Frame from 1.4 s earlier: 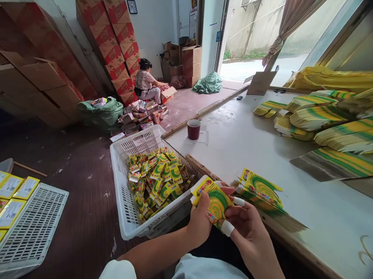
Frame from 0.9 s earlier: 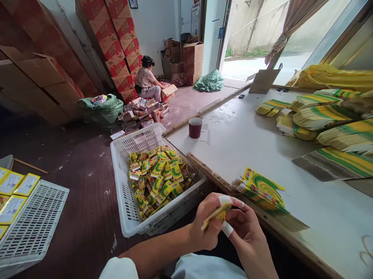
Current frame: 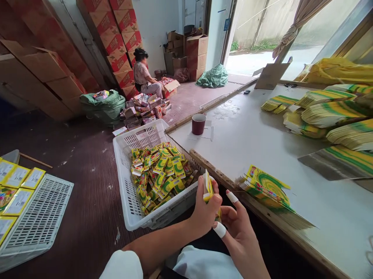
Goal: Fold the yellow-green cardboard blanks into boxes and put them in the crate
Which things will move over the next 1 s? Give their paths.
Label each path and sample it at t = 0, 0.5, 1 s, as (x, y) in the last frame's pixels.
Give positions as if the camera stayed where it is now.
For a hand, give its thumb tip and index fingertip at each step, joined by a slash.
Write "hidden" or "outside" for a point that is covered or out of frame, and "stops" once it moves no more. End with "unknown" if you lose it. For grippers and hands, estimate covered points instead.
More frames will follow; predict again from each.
yellow-green cardboard box blank: (210, 194) (240, 205) (239, 217)
left hand: (218, 193)/(216, 188) (236, 194)/(233, 202) (246, 269)/(239, 219)
right hand: (213, 218)/(224, 194) (234, 214)/(236, 211) (237, 229)/(225, 227)

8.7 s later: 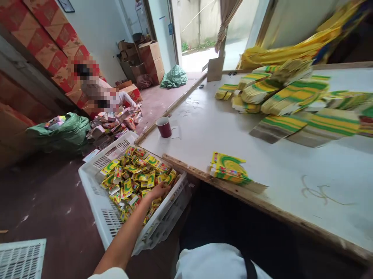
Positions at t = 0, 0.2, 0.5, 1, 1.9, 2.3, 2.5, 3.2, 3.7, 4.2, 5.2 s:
yellow-green cardboard box blank: (230, 164) (230, 164) (227, 164) (224, 180) (221, 202) (236, 197) (246, 190) (247, 198) (256, 199) (277, 208) (234, 207)

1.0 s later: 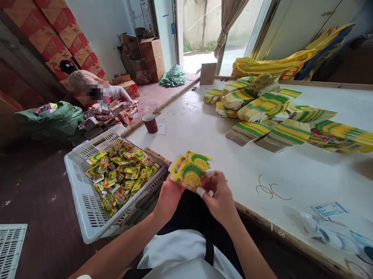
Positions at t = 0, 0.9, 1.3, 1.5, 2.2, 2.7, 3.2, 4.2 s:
yellow-green cardboard box blank: (189, 174) (184, 192) (197, 188) (206, 183) (205, 189) (211, 190) (225, 198) (197, 198)
left hand: (165, 180)/(184, 170) (166, 178)/(179, 180) (170, 178)/(192, 177) (185, 179)/(198, 184) (186, 175)/(190, 183) (206, 206)/(195, 173) (216, 216)/(216, 187) (195, 215)/(196, 192)
right hand: (200, 186)/(205, 176) (182, 217)/(185, 200) (198, 201)/(198, 190) (207, 197)/(206, 186) (203, 202)/(205, 197) (221, 202)/(212, 204) unknown

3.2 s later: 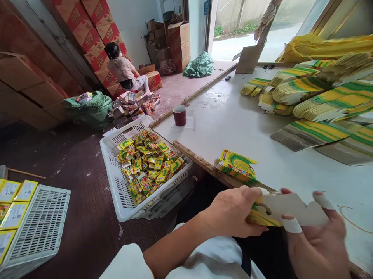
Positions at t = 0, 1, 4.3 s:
yellow-green cardboard box blank: (277, 211) (233, 203) hidden
left hand: (269, 231)/(272, 197) (235, 222)/(237, 196) unknown

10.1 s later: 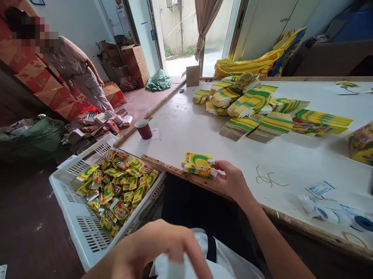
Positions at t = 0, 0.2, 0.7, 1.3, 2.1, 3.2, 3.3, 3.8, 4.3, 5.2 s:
yellow-green cardboard box blank: (199, 161) (200, 162) (200, 162) (184, 175) (165, 198) (173, 175) (172, 177) (173, 179) (166, 178) (187, 167)
small stack of yellow-green blanks: (199, 168) (199, 168) (199, 168) (199, 168) (199, 168) (199, 168) (199, 168) (198, 168) (191, 152) (191, 148)
left hand: outside (201, 255)/(189, 242) (179, 199)/(171, 199) (178, 193)/(180, 187) (156, 204)/(170, 185) (160, 161)/(173, 166) (159, 159)/(171, 165) (162, 158)/(170, 164) (152, 159)/(163, 165) (159, 155)/(167, 155)
right hand: (215, 172)/(209, 166) (213, 171)/(207, 166) (210, 170)/(212, 160) (196, 180)/(199, 172) (167, 202)/(177, 196) (182, 191)/(181, 191) (188, 186)/(185, 179) (215, 176)/(200, 164) (202, 162)/(190, 149) (204, 168)/(196, 170)

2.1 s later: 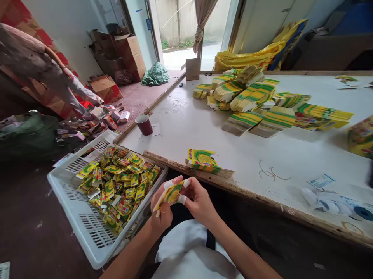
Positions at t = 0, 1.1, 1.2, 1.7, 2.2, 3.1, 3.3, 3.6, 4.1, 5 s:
yellow-green cardboard box blank: (171, 194) (178, 171) (177, 172) (178, 175) (171, 174) (192, 163) (190, 165) (207, 164) (201, 173) (178, 167)
small stack of yellow-green blanks: (204, 162) (204, 162) (204, 162) (200, 163) (193, 147) (195, 143) stops
left hand: (165, 200)/(175, 181) (165, 156)/(178, 161) (164, 155)/(175, 160) (166, 153)/(174, 160) (156, 155)/(167, 161) (164, 151)/(171, 150) (198, 175)/(185, 149) (209, 180)/(201, 158) (203, 185)/(203, 164) (176, 174)/(174, 158)
right hand: (173, 198)/(183, 191) (188, 186)/(187, 186) (193, 181)/(190, 174) (217, 170)/(202, 159) (205, 157)/(193, 144) (209, 163)/(201, 166) (209, 168)/(201, 173) (211, 163)/(212, 148) (201, 176)/(196, 155) (196, 166)/(196, 150)

